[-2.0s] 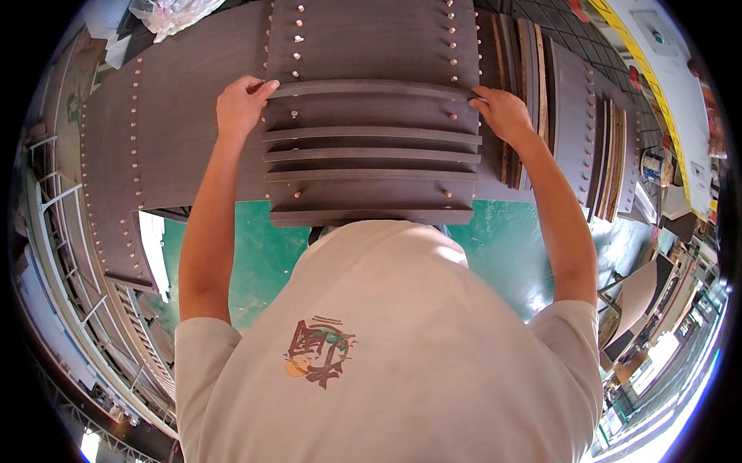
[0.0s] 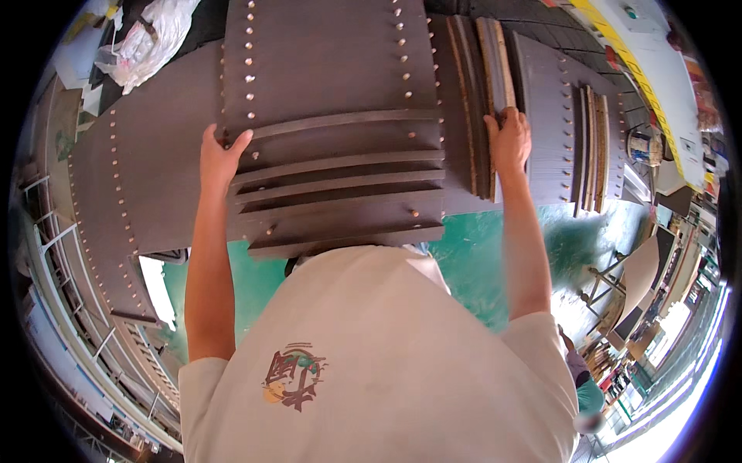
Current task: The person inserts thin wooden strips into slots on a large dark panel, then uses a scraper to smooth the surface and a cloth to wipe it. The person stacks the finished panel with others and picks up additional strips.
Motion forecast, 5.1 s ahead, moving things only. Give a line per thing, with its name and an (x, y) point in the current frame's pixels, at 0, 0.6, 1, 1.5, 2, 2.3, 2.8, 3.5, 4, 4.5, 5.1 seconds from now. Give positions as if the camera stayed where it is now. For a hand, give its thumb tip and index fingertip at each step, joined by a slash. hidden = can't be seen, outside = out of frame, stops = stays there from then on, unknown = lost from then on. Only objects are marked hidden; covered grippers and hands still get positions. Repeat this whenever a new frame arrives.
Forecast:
thin dark wooden strip: (493, 98) (484, 87) (477, 76) (327, 111) (333, 85) (336, 83) (332, 94) (335, 97) (325, 101) (333, 102) (333, 102)
left hand: (248, 132)/(215, 124) (242, 132)/(233, 122) (271, 105)/(273, 101) (220, 87)/(230, 90) (229, 104)/(225, 111) (239, 104)/(234, 117) (236, 105)/(227, 118) (240, 116)/(225, 121) (246, 108)/(232, 118) (252, 109)/(227, 116) (252, 110)/(226, 115)
right hand: (489, 117)/(503, 114) (489, 121)/(500, 123) (488, 131)/(499, 129) (435, 144)/(435, 130) (442, 72)/(439, 70) (444, 70)/(442, 68) (437, 89)/(440, 79) (431, 99)/(433, 89) (399, 107)/(402, 95) (471, 97)/(477, 91) (518, 123)/(525, 119)

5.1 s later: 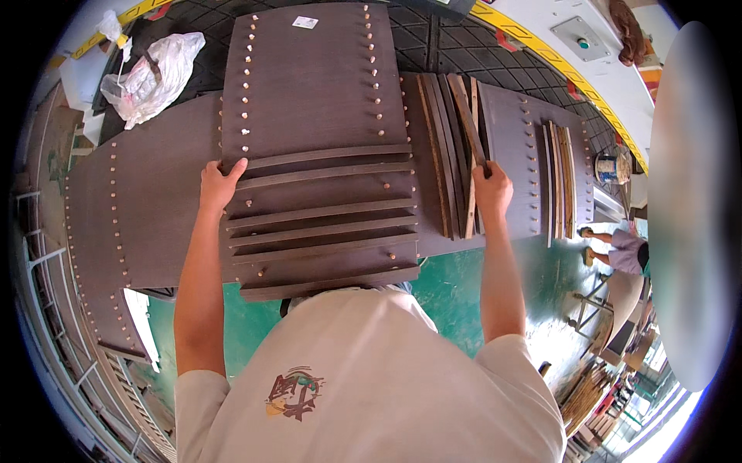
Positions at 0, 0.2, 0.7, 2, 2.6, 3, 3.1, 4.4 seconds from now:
thin dark wooden strip: (468, 122) (451, 104) (286, 136) (305, 134) (304, 138) stops
left hand: (243, 162)/(220, 165) (236, 163)/(213, 158) (217, 126)/(225, 130) (224, 148)/(217, 150) (224, 151)/(215, 154) (228, 154)/(218, 157) (229, 152)/(219, 156) (227, 178)/(220, 203)
right hand: (481, 167)/(487, 163) (470, 162)/(466, 157) (376, 146)/(375, 132) (389, 128)/(380, 113) (392, 136)/(388, 125) (392, 140)/(388, 130) (391, 141)/(388, 129) (467, 169)/(470, 161)

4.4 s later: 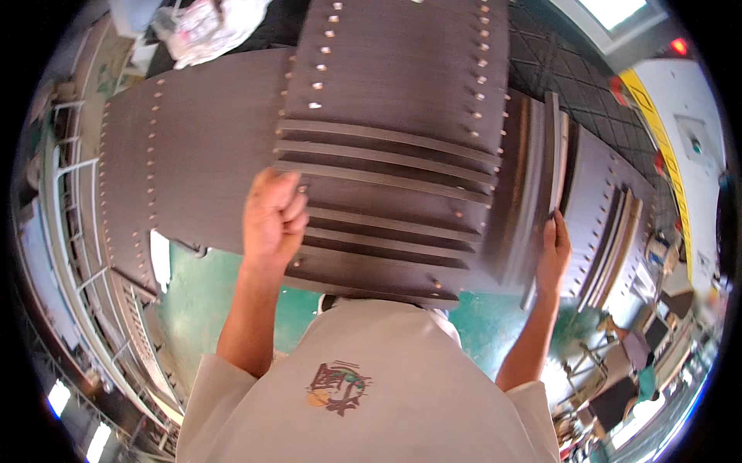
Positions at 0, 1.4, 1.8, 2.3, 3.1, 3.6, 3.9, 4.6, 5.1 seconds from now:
thin dark wooden strip: (547, 179) (391, 91) (391, 98) (394, 110) (390, 111) (388, 114) stops
left hand: (285, 168)/(271, 195) (292, 93)/(287, 88) (294, 97)/(286, 93) (290, 101)/(284, 92) (294, 99)/(287, 98) (297, 99)/(280, 100) (312, 100)/(288, 103) stops
right hand: (543, 223)/(548, 211) (487, 109)/(486, 102) (482, 116)/(480, 102) (495, 140)/(492, 124) (487, 140)/(485, 131) (485, 141)/(483, 130) (468, 146)/(471, 133) (460, 122)/(465, 129) (422, 93)/(430, 123)

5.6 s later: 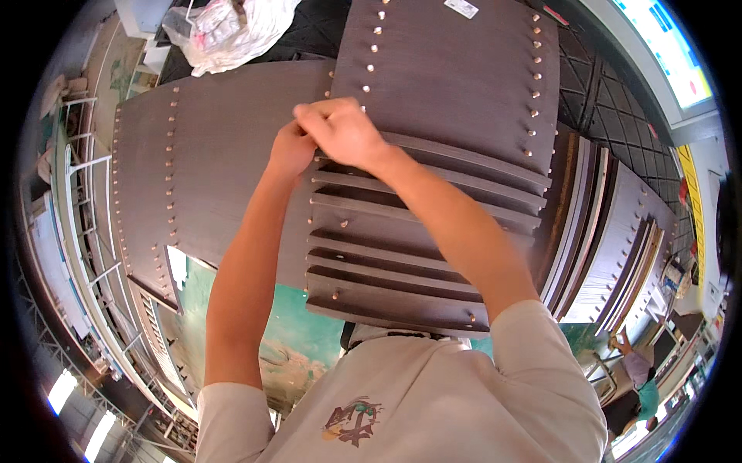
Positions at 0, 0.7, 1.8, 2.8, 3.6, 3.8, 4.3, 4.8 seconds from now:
thin dark wooden strip: hidden (584, 208) (577, 207) (471, 146) (459, 99) (458, 98) (453, 103) (443, 117)
left hand: (325, 125)/(326, 123) (320, 114)/(317, 119) (394, 136)/(397, 130) (398, 83)/(402, 92) (343, 86)/(337, 84) (345, 87)/(337, 83) (341, 91)/(334, 90) (338, 92)/(325, 95)
right hand: (311, 108)/(315, 126) (560, 227)/(570, 231) (554, 247)/(567, 244) (539, 203)/(533, 199) (570, 139)/(568, 130) (569, 137)/(567, 127) (559, 140)/(557, 129) (552, 157)/(550, 142)

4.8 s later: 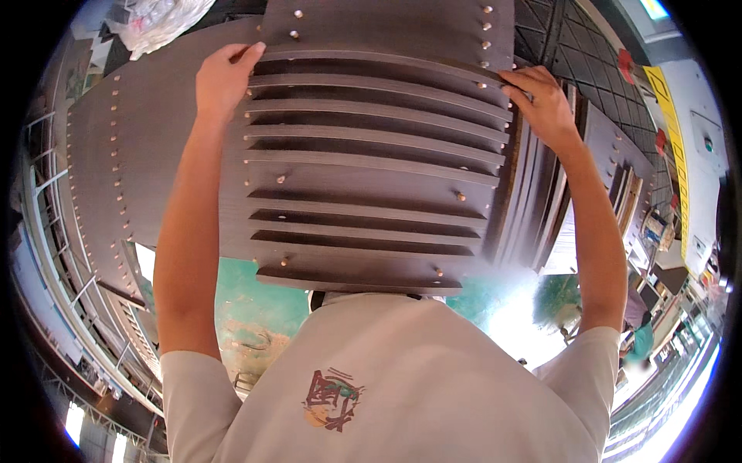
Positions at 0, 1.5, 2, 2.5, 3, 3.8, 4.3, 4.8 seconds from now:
thin dark wooden strip: (383, 58) (374, 67) (419, 74) (387, 63) stops
thin dark wooden strip: hidden hidden (566, 148) (551, 154) (446, 103) (385, 21) (378, 19) (387, 30)
left hand: (264, 45)/(254, 52) (268, 56)/(256, 59) (254, 56)/(249, 59) (171, 102)/(174, 115) (369, 50)/(364, 20) (268, 26)/(260, 28) (272, 23)/(264, 28) (265, 26)/(255, 28)
right hand: (509, 89)/(505, 73) (450, 34)/(457, 72) (369, 43)/(368, 66) (538, 188)/(549, 187) (516, 162)/(507, 157) (505, 49)/(505, 34) (492, 40)/(492, 30) (490, 49)/(486, 41)

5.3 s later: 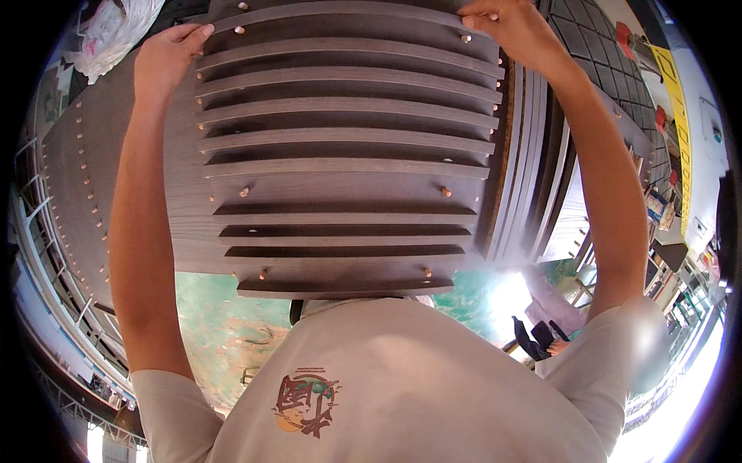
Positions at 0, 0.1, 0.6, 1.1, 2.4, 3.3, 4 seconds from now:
thin dark wooden strip: (339, 8) (338, 8) (334, 11) (335, 15) (352, 26) stops
thin dark wooden strip: hidden hidden hidden hidden hidden (556, 95) (459, 58)
left hand: (209, 28)/(199, 32) (209, 27)/(200, 31) (209, 25)/(194, 38) (213, 24)/(197, 32) (233, 27)/(207, 40) (121, 93)/(133, 89) outside/(199, 10)
right hand: (466, 19)/(468, 16) (463, 18)/(468, 16) (468, 39)/(462, 27) (480, 47)/(464, 30) (467, 64)/(462, 51) (556, 131)/(558, 126) (502, 109)/(478, 104)

